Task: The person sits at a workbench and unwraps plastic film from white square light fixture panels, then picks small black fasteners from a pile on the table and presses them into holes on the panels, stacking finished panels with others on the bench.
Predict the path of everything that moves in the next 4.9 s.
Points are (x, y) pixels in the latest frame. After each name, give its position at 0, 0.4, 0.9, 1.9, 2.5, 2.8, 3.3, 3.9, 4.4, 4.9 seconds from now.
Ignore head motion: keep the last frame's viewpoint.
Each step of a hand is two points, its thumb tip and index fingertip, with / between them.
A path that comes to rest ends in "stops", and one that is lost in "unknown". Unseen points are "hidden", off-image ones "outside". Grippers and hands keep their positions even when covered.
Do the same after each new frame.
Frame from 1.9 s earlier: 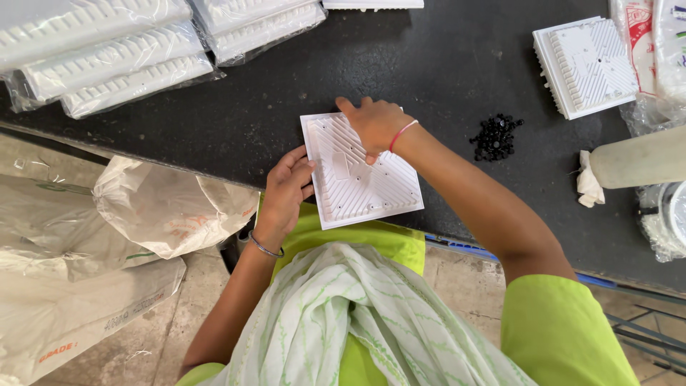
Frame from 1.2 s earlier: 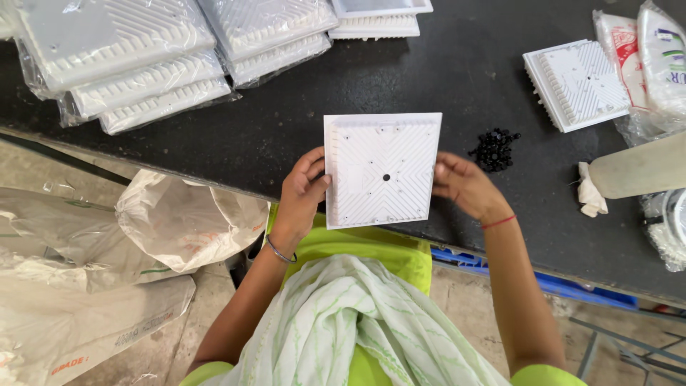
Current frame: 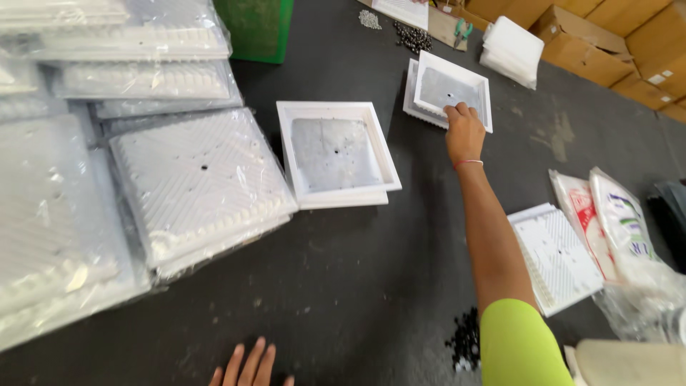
white square light fixture panel: (452, 92) (445, 92) (439, 98) hidden hidden hidden hidden hidden hidden hidden
white square light fixture panel: (337, 148) (337, 148) (338, 147) (417, 279) (308, 324) (314, 333) (310, 324) (311, 325) (312, 327) (317, 332)
left hand: (286, 373)/(271, 347) (289, 384)/(281, 362) (293, 380)/(282, 354) (289, 357)/(283, 333) (228, 320)/(248, 305) (257, 313)/(268, 298) (258, 312)/(266, 291) (259, 313)/(266, 292) (253, 319)/(259, 295) (262, 330)/(263, 301)
right hand: (448, 116)/(444, 108) (443, 116)/(437, 109) (381, 149)/(383, 127) (394, 347)/(381, 334) (376, 364)/(363, 338) (385, 334)/(384, 316) (444, 293)/(473, 269) (515, 285)/(507, 264) (487, 299)/(490, 291) (444, 314)/(447, 309)

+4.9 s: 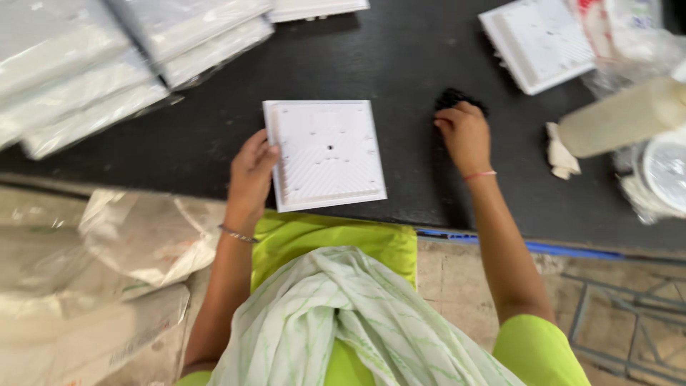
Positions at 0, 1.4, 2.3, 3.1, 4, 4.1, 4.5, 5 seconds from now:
white square light fixture panel: (326, 153) (331, 152) (330, 151) (334, 152) (365, 139) (380, 142) outside outside
small black fastener: hidden (428, 119) (336, 146) hidden (365, 160) (375, 167) (405, 14) outside
left hand: (276, 149)/(273, 131) (281, 153)/(278, 132) (285, 151)/(281, 131) (285, 153)/(280, 134) (303, 144)/(305, 113) (312, 144)/(316, 114) (305, 165)/(279, 133) (312, 197)/(300, 185)
right hand: (438, 121)/(441, 115) (426, 121)/(429, 113) (341, 151)/(336, 143) (342, 151)/(312, 99) (392, 102)/(377, 83) (404, 119)/(387, 105) outside outside

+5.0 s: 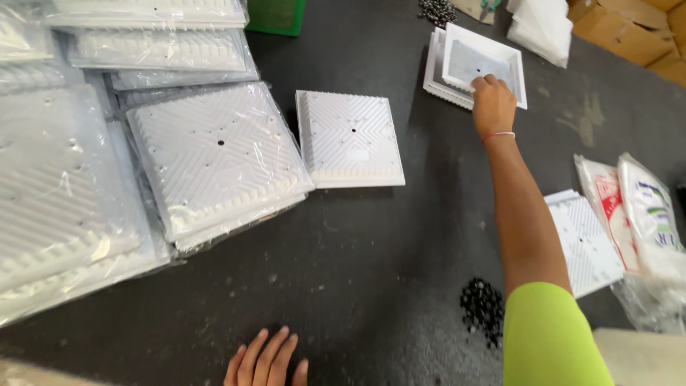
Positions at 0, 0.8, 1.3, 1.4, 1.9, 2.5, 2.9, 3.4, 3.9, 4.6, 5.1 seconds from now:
white square light fixture panel: (483, 68) (469, 68) (472, 79) (472, 79) (472, 79) hidden hidden hidden hidden hidden hidden
white square light fixture panel: (350, 137) (350, 137) (355, 136) (361, 143) (414, 143) (382, 268) (365, 278) (343, 298) (333, 304) (352, 300) outside
small black fastener: hidden hidden hidden hidden hidden hidden hidden hidden hidden (450, 294) (488, 304)
left hand: (301, 358)/(291, 339) (305, 363)/(301, 352) (309, 354)/(305, 341) (309, 352)/(305, 340) (308, 342)/(305, 329) (316, 309)/(323, 274) (306, 310)/(309, 278) (284, 323)/(287, 289) (278, 323)/(281, 293) (304, 324)/(299, 285) outside
right hand: (471, 88)/(471, 83) (444, 97)/(445, 75) (363, 186)/(361, 152) (373, 193)/(369, 160) (469, 154)/(465, 135) (428, 274)/(421, 262) (435, 275)/(407, 277) (507, 313)/(508, 304) (469, 313)/(472, 305) (455, 302)/(460, 294) (489, 310)/(495, 302)

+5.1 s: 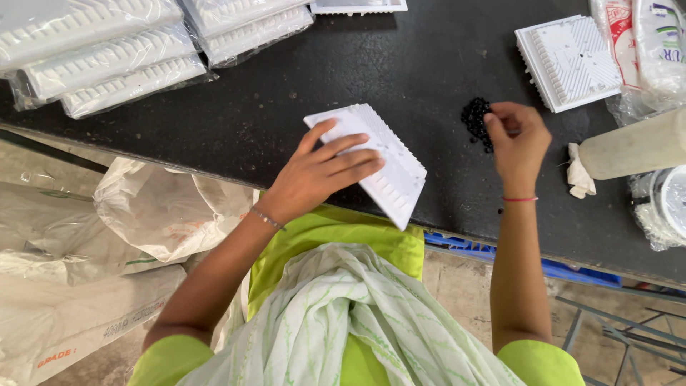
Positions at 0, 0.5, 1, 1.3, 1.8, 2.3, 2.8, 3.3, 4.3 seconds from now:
white square light fixture panel: (370, 163) (356, 152) (354, 152) (353, 152) (356, 153) (358, 153) (358, 153) (362, 150) outside
small black fastener: (488, 110) (366, 142) (364, 144) (364, 144) (366, 144) (368, 144) (370, 145) (373, 145) outside
left hand: (345, 165)/(376, 151) (306, 159)/(306, 145) (310, 161)/(307, 145) (310, 161)/(308, 145) (309, 161)/(307, 145) (308, 161)/(307, 146) (312, 165)/(304, 146) (324, 160)/(321, 138) (323, 162)/(317, 145)
right hand: (488, 116)/(494, 108) (376, 145)/(371, 134) (376, 147)/(369, 138) (374, 147)/(367, 138) (377, 139)/(371, 98) (375, 149)/(354, 87) (372, 152)/(353, 88) (423, 125)/(417, 112) outside

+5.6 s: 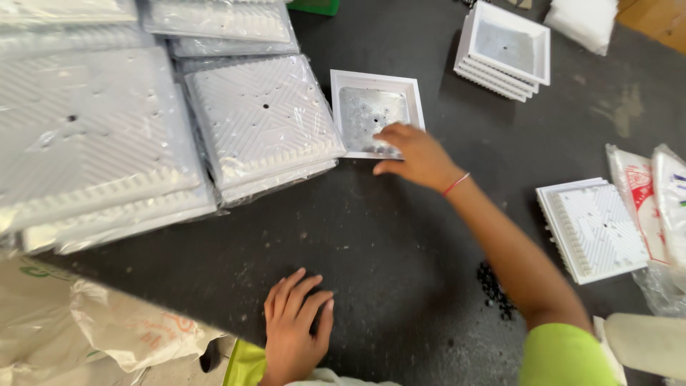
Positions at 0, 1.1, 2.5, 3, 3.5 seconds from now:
white square light fixture panel: (377, 116) (390, 213) (347, 261) (346, 266) (361, 262)
small black fastener: hidden hidden hidden (485, 287) (392, 279)
left hand: (328, 305)/(327, 295) (317, 227)/(327, 202) (300, 281)/(303, 252) (298, 281)/(301, 251) (309, 279)/(311, 249)
right hand: (386, 161)/(385, 137) (454, 232)/(445, 217) (500, 296)/(506, 289) (484, 291)/(495, 293) (399, 285)/(401, 275)

